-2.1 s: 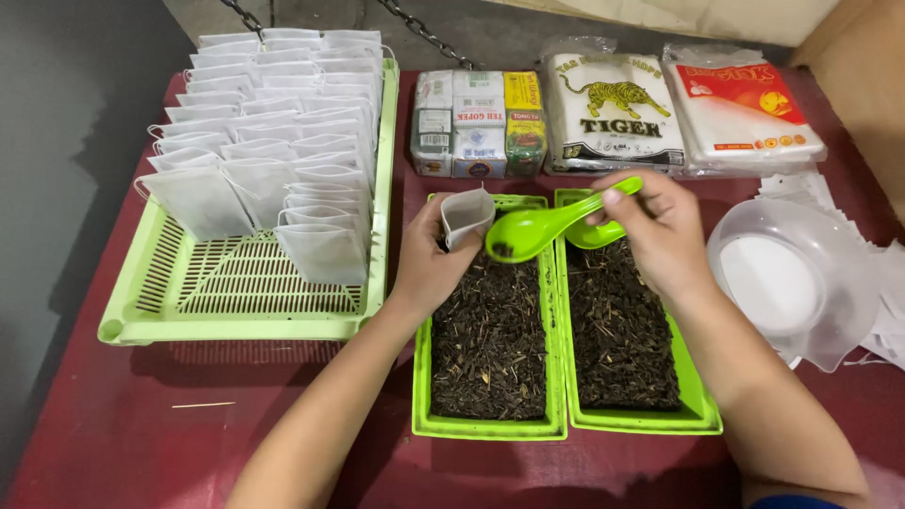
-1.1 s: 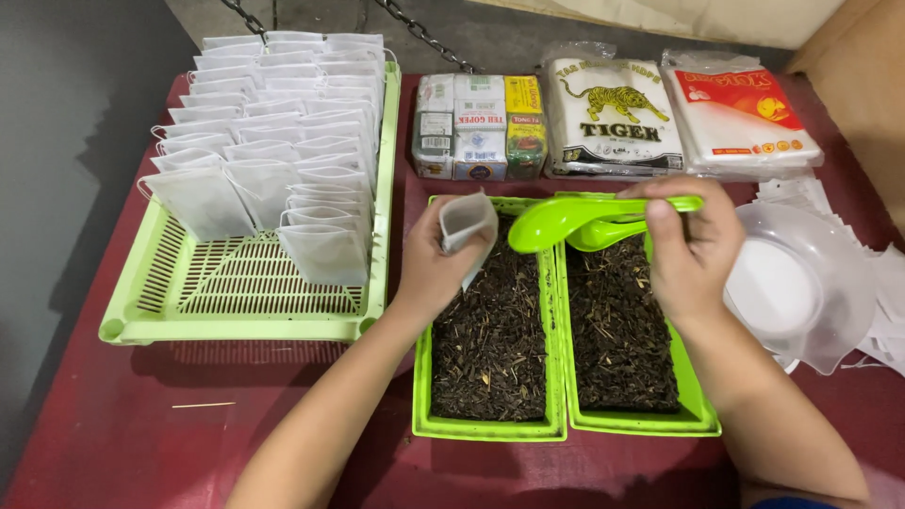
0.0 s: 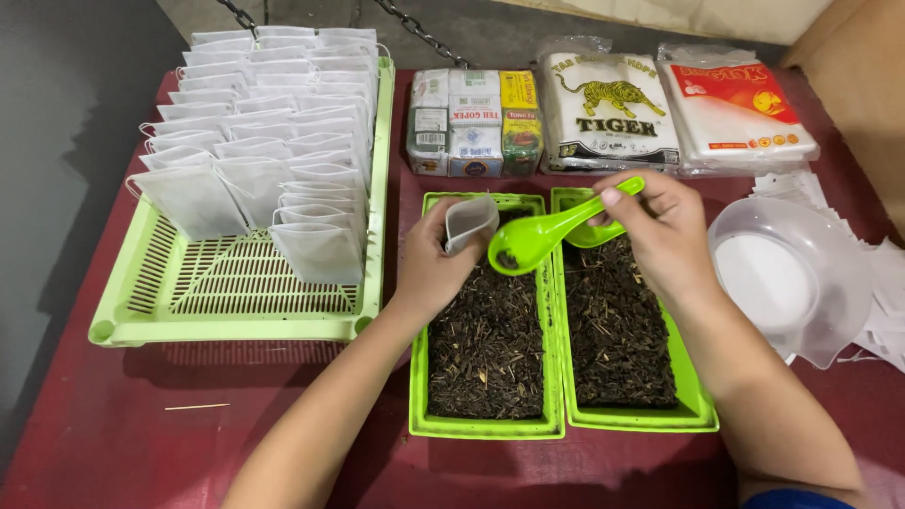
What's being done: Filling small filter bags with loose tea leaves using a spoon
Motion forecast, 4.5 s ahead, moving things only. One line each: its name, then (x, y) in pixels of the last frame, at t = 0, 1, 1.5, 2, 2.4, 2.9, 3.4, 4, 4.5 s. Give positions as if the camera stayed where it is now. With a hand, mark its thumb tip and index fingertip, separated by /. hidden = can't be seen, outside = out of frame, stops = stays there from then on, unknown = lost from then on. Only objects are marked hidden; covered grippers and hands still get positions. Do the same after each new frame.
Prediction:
green plastic spoon: (554, 229) (555, 197) (471, 224) stops
white drawstring filter bag: (471, 226) (469, 224) (493, 245) (521, 264) (534, 230) (540, 240) (530, 226) stops
left hand: (486, 234)/(481, 211) (469, 211)/(481, 205) (486, 226)/(505, 227) (514, 249)/(537, 235) (527, 263)/(517, 228) (530, 268)/(520, 229) (524, 270)/(518, 234) (524, 264)/(513, 225) (525, 263)/(512, 223)
right hand: (604, 195)/(596, 186) (599, 189)/(600, 174) (551, 252)/(546, 208) (533, 287)/(530, 257) (549, 273)/(534, 238) (548, 267)/(535, 238) (551, 265)/(538, 238) (550, 263)/(541, 236) (550, 267)/(537, 244)

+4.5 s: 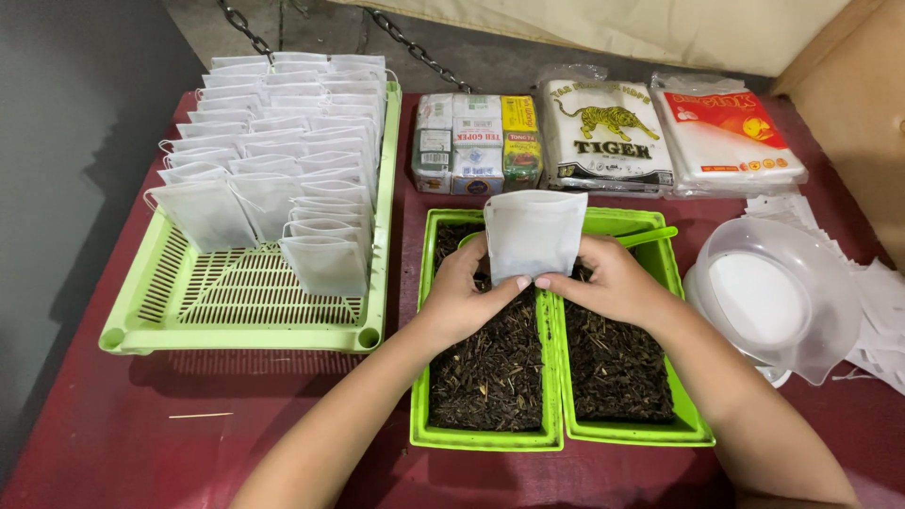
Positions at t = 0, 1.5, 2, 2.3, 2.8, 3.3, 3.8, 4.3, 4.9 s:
white drawstring filter bag: (533, 238) (541, 236) (538, 230) (547, 287) (532, 236) (526, 231) (533, 237) (538, 241) (541, 250)

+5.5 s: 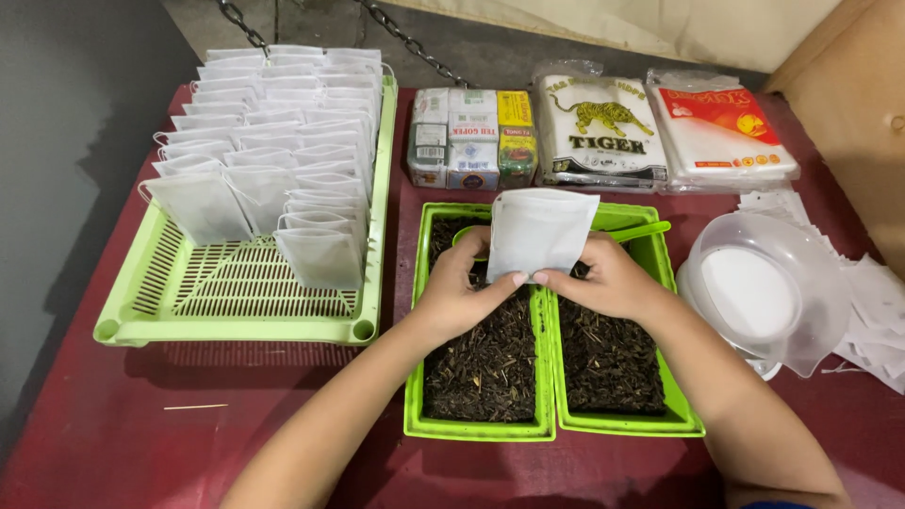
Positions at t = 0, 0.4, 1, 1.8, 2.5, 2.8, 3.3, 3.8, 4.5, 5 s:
white drawstring filter bag: (539, 236) (532, 241) (522, 236) (528, 241) (530, 220) (533, 221) (535, 229) (526, 244) (521, 256) (530, 256)
left hand: (516, 275)/(507, 238) (521, 275)/(517, 248) (513, 271)/(513, 250) (516, 275)/(515, 261) (513, 260)/(507, 249) (508, 254)/(504, 252) (505, 253)/(502, 256) (505, 251)/(506, 252) (511, 255)/(507, 253) (515, 272)/(512, 247)
right hand: (548, 276)/(530, 261) (543, 277)/(524, 262) (539, 288)/(529, 255) (538, 290)/(541, 267) (550, 258)/(535, 246) (550, 255)/(539, 238) (545, 256)/(533, 240) (537, 267)/(531, 246) (538, 266)/(542, 259) (540, 266)/(537, 255)

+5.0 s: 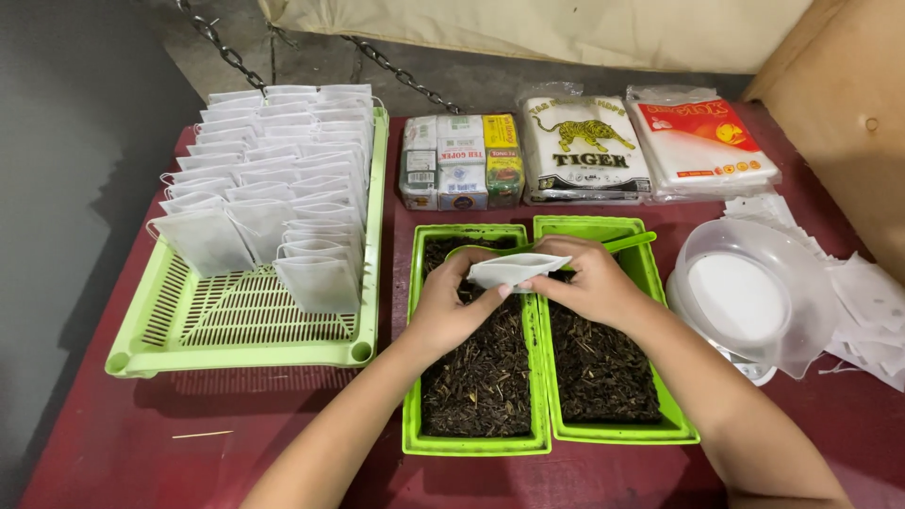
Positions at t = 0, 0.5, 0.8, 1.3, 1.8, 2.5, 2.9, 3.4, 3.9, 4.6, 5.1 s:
white drawstring filter bag: (516, 271) (511, 268) (512, 274) (504, 282) (487, 304) (379, 306) (317, 307) (309, 306) (318, 301) (319, 298) (316, 294)
left hand: (502, 288)/(498, 263) (508, 292)/(501, 265) (506, 295)/(503, 264) (503, 290)/(499, 273) (476, 301)/(483, 290) (336, 299)/(357, 293) (267, 292)/(277, 291) (255, 299)/(281, 288) (291, 279)/(286, 288) (268, 283)/(287, 282) (248, 275)/(272, 241)
right hand: (527, 281)/(524, 270) (532, 273)/(539, 228) (540, 267)/(540, 242) (533, 271)/(528, 250) (531, 287)/(520, 275) (423, 290)/(407, 290) (358, 298)/(342, 292) (321, 291)/(326, 286) (333, 290)/(332, 290) (341, 285)/(339, 278) (344, 274)/(339, 266)

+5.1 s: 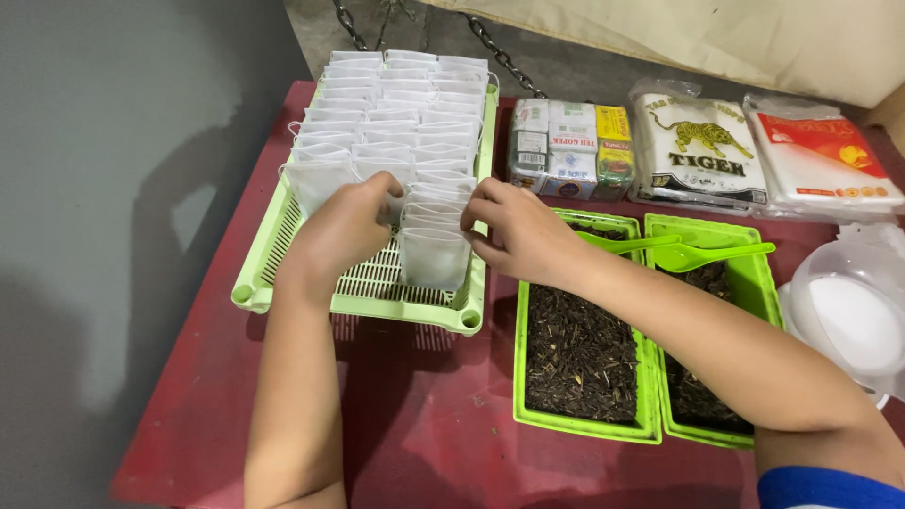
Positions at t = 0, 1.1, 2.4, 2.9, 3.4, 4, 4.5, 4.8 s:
white drawstring filter bag: hidden hidden outside outside outside (713, 245) (681, 296) (659, 276)
left hand: (379, 228)/(402, 199) (500, 264)/(514, 226) outside outside outside (694, 223)/(732, 211) (658, 272)/(669, 267) (637, 262)/(647, 260)
right hand: (472, 241)/(470, 232) (597, 237)/(591, 219) outside outside outside (758, 233)/(744, 208) (719, 275)/(698, 268) (706, 272)/(677, 264)

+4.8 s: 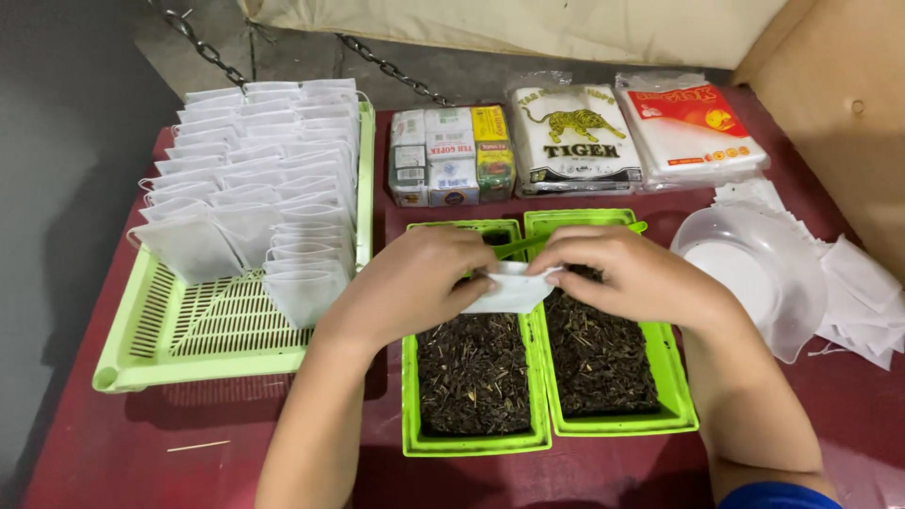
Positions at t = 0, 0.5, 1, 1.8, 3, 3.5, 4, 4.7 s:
white drawstring filter bag: (509, 290) (521, 291) (523, 296) (515, 284) (512, 305) (529, 289) (539, 255) (533, 234)
left hand: (482, 281)/(496, 275) (499, 292)/(510, 290) (497, 294)/(500, 293) (484, 281)/(489, 281) (529, 310)/(529, 305) (542, 342)/(528, 230) (502, 267)/(505, 251) (477, 235)/(483, 203)
right hand: (553, 277)/(526, 274) (547, 294)/(545, 292) (550, 294)/(546, 292) (549, 287)/(545, 278) (542, 309)/(551, 298) (546, 298)/(547, 282) (563, 247)/(577, 247) (570, 235)/(579, 245)

